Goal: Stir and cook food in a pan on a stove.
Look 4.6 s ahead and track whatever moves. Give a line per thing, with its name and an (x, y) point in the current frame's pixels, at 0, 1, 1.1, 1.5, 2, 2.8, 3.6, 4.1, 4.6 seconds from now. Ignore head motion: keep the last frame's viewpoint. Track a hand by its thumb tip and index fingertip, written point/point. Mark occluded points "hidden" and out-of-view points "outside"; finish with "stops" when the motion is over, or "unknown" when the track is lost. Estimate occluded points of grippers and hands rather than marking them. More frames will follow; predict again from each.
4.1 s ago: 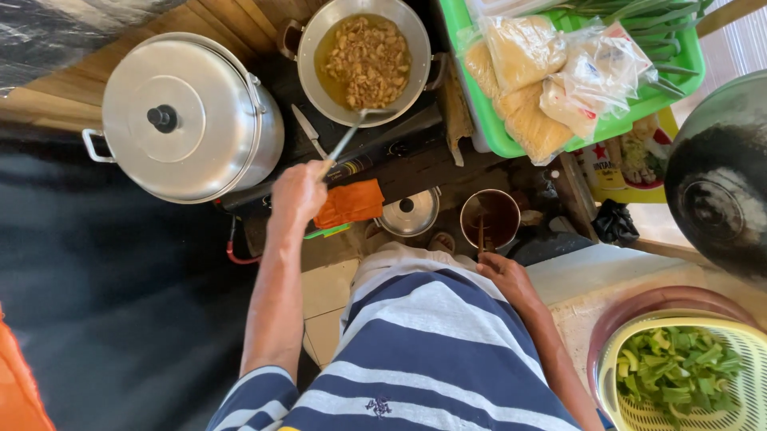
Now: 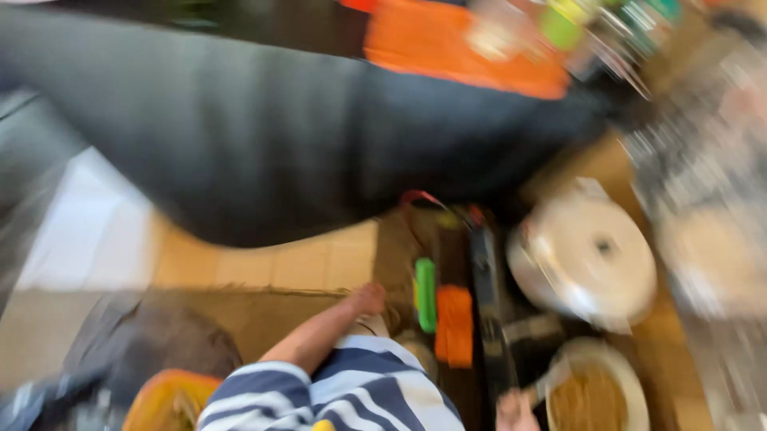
left hand: (380, 301)/(379, 297) (627, 424)/(639, 416) (635, 424)/(640, 412) (699, 430)/outside (662, 415)/(684, 418) (690, 415)/(725, 424) (670, 430)/outside (674, 427)/outside (628, 410)/(655, 419)

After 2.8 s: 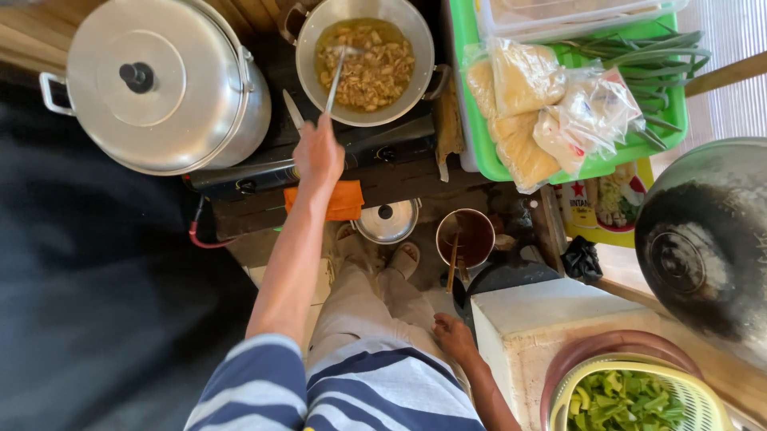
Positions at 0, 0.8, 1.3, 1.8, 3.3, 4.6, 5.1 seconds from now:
metal spatula with wooden handle: (332, 92) (346, 110) (367, 102) (349, 149) (368, 98) (326, 99) (281, 95)
left hand: (330, 142)/(328, 114) (342, 164)/(337, 133) (350, 149)/(353, 122) (330, 204)/(335, 177) (362, 144)/(360, 123) (315, 151)/(308, 132) (288, 144)/(278, 126)
right hand: (434, 326)/(437, 315) (436, 329)/(438, 319) (436, 326)/(437, 315) (433, 327)/(435, 315) (426, 314)/(433, 308) (431, 301)/(437, 293) (433, 300)/(438, 294)

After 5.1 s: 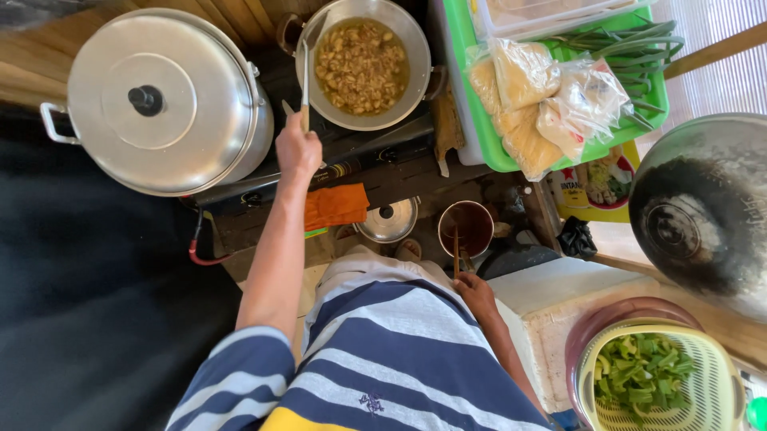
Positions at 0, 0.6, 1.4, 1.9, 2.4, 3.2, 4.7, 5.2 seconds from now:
metal spatula with wooden handle: (306, 84) (323, 82) (338, 75) (362, 100) (342, 100) (347, 132) (379, 150) (384, 151)
large aluminium pot lid with black knob: (155, 103) (155, 103) (155, 103) (155, 103) (155, 103) (155, 103) (52, 216) (245, 347)
left hand: (312, 132)/(303, 115) (320, 137)/(315, 112) (331, 126)/(331, 98) (346, 150)/(347, 126) (331, 146)/(330, 131) (345, 177)/(341, 163) (23, 216)/(38, 211) (221, 359)/(223, 363)
right hand: (456, 281)/(458, 276) (457, 280)/(460, 276) (458, 281)/(460, 275) (458, 283)/(462, 277) (454, 283)/(457, 275) (376, 192)/(368, 197) (388, 192)/(385, 191) (392, 191)/(390, 191)

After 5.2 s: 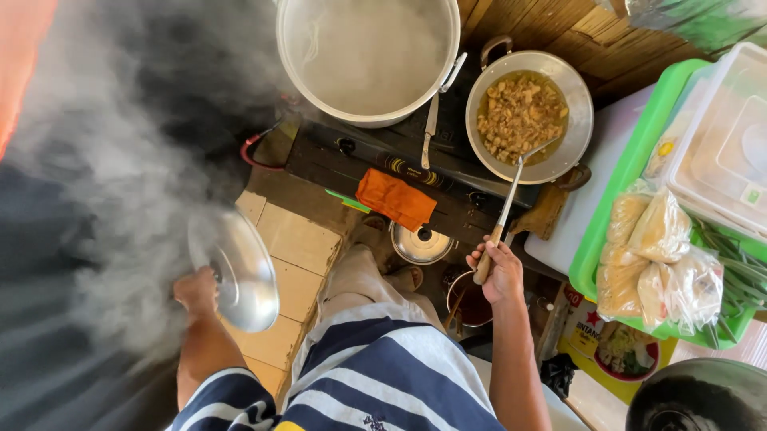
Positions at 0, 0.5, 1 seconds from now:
large aluminium pot lid with black knob: (234, 268) (302, 100) (365, 22)
left hand: (208, 267)/(208, 271) (293, 83)/(282, 82) (367, 4)/outside

